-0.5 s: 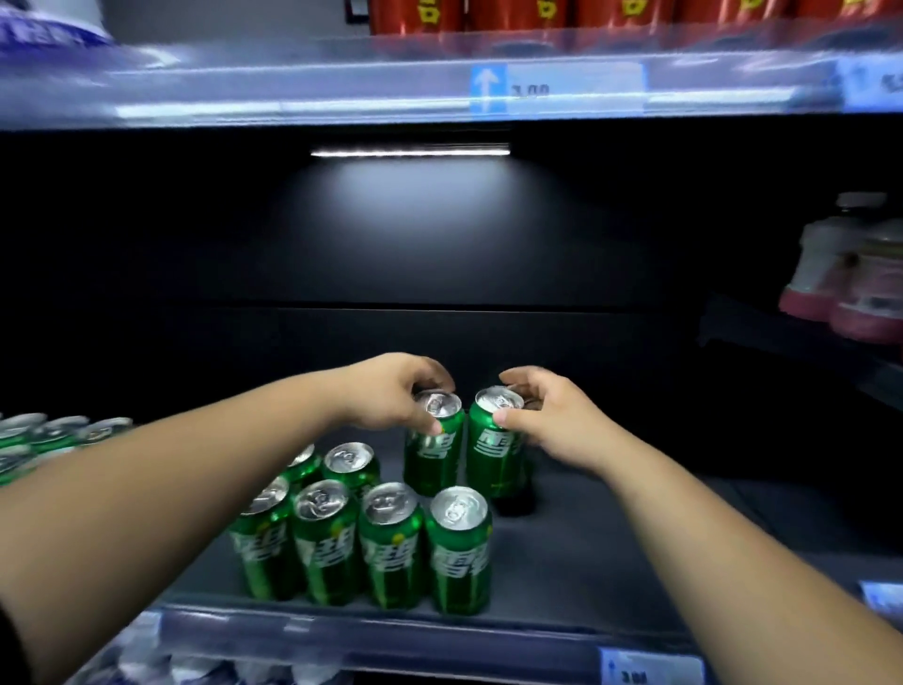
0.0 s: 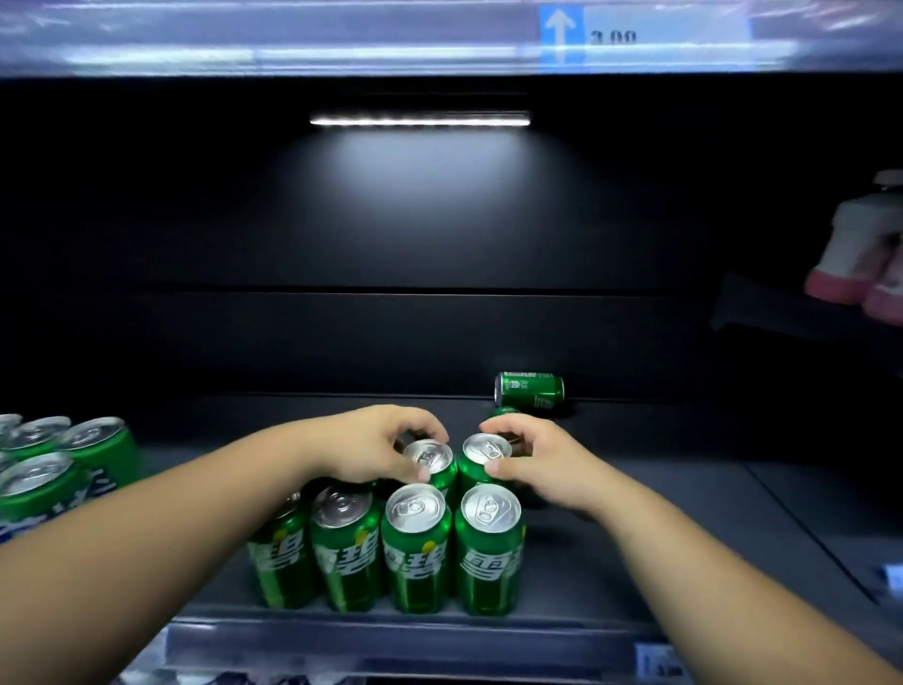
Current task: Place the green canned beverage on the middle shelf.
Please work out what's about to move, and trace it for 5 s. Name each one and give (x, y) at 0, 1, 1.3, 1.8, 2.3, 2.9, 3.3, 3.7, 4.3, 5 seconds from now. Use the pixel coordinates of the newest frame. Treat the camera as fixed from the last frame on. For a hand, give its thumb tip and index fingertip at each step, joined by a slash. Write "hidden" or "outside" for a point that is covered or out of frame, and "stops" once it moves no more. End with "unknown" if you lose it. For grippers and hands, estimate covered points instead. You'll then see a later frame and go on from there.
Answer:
green Sprite can: (505, 412) (505, 412) (505, 412) (505, 412) (563, 434) (596, 429) (604, 431) (625, 458) (664, 513) (621, 569)
green Sprite can: (529, 390) (529, 390) (529, 390) (529, 390) (535, 386) (543, 388) (550, 401) (568, 420) (601, 506) (639, 540)
left hand: (428, 475)/(444, 446) (447, 461)/(451, 451) (458, 451)/(464, 440) (513, 432)/(519, 411) (508, 406)/(517, 385) (535, 411)/(540, 369) (550, 415)/(557, 366) (538, 434)/(568, 394) (579, 490)/(590, 459) (544, 593)/(551, 456)
right hand: (483, 473)/(479, 432) (484, 475)/(479, 444) (506, 463)/(503, 422) (593, 474)/(595, 438) (547, 452)/(581, 425) (591, 428)/(612, 382) (585, 433)/(612, 398) (613, 458)/(632, 405) (654, 502)/(646, 460) (621, 548)/(606, 508)

